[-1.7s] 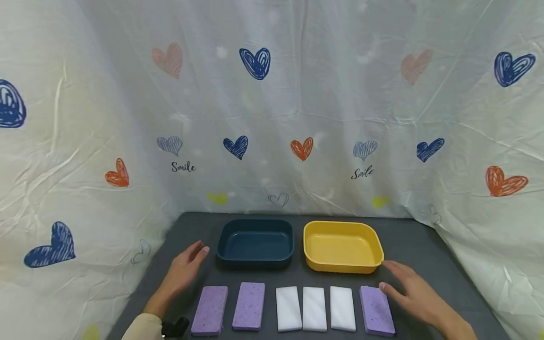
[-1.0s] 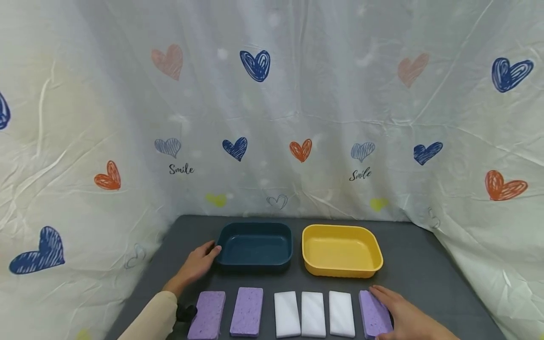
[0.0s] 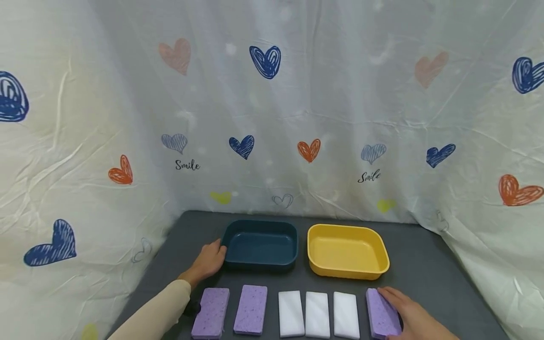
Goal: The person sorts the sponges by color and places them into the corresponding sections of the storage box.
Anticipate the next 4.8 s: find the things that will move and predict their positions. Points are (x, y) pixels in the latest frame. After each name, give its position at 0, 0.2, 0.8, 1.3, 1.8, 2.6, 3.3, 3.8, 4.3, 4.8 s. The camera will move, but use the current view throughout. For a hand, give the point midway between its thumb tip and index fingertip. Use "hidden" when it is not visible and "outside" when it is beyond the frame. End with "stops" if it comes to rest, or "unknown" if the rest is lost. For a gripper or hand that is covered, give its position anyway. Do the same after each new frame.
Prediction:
purple sponge: (382, 314) (385, 305) (361, 266) (328, 239) (293, 230) (261, 238) (246, 247) stops
right hand: (358, 306) (362, 300) (339, 261) (309, 236) (274, 227) (244, 235) (230, 244) stops

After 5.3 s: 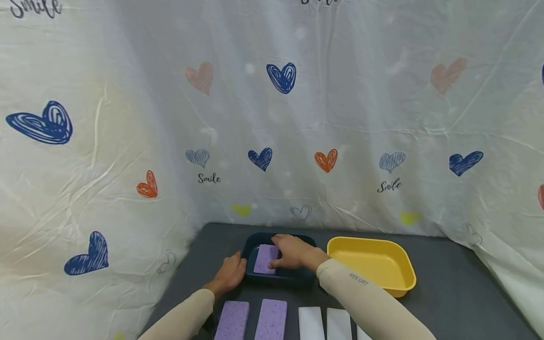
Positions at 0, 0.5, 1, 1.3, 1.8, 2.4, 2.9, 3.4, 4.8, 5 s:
right hand: (254, 249) (264, 249) (271, 252) (276, 257) (277, 268) (271, 287) (264, 304) (256, 314) stops

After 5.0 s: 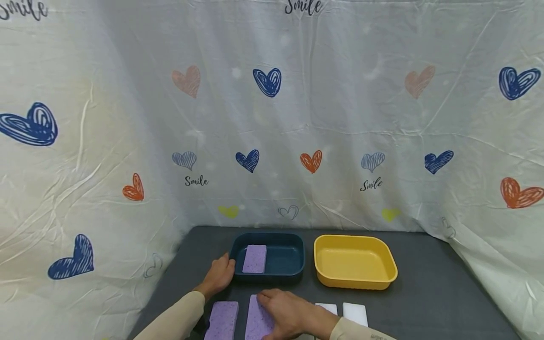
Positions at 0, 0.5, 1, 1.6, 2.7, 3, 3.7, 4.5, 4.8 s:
purple sponge: (258, 318) (263, 303) (262, 288) (264, 268) (276, 250) (278, 253) (279, 256) (278, 260) (277, 260)
right hand: (241, 314) (246, 299) (245, 284) (249, 262) (259, 248) (262, 249) (263, 254) (262, 260) (262, 259)

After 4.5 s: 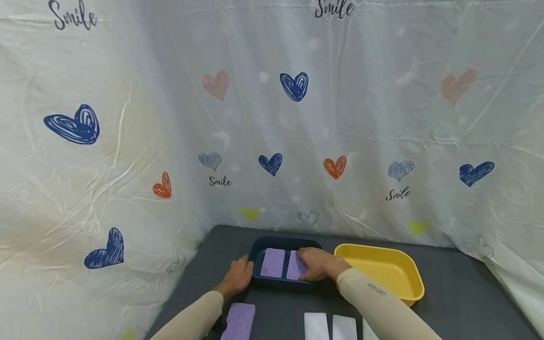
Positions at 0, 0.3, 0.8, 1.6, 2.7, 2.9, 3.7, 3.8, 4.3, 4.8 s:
right hand: (280, 264) (280, 263) (282, 259) (281, 260) (267, 273) (263, 276) (247, 296) (246, 297) (238, 311) (234, 319)

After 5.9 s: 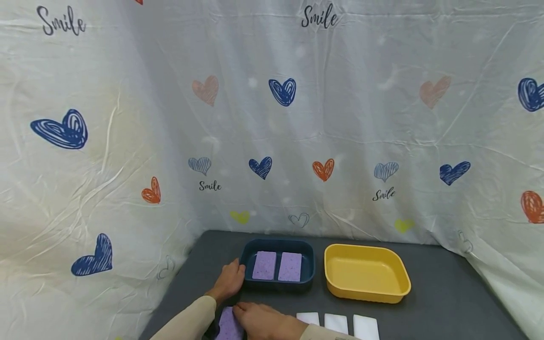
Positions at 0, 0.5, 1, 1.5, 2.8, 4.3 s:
purple sponge: (230, 325) (231, 324) (240, 324) (249, 323) (267, 296) (276, 249)
right hand: (220, 323) (219, 323) (227, 325) (236, 321) (252, 291) (263, 247)

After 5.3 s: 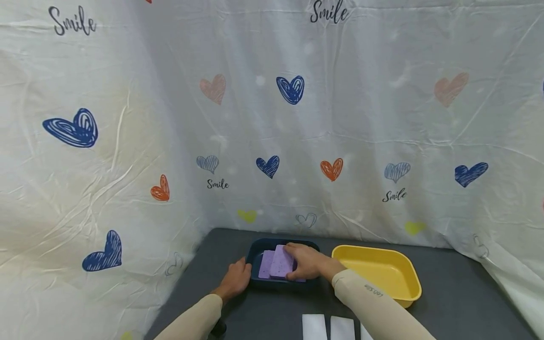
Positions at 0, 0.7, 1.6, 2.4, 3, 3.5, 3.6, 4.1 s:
left hand: (235, 259) (235, 260) (235, 259) (232, 250) (221, 241) (225, 239) (228, 240) (249, 249)
right hand: (268, 258) (267, 261) (278, 254) (304, 245) (321, 240) (345, 240) (351, 241) (371, 246)

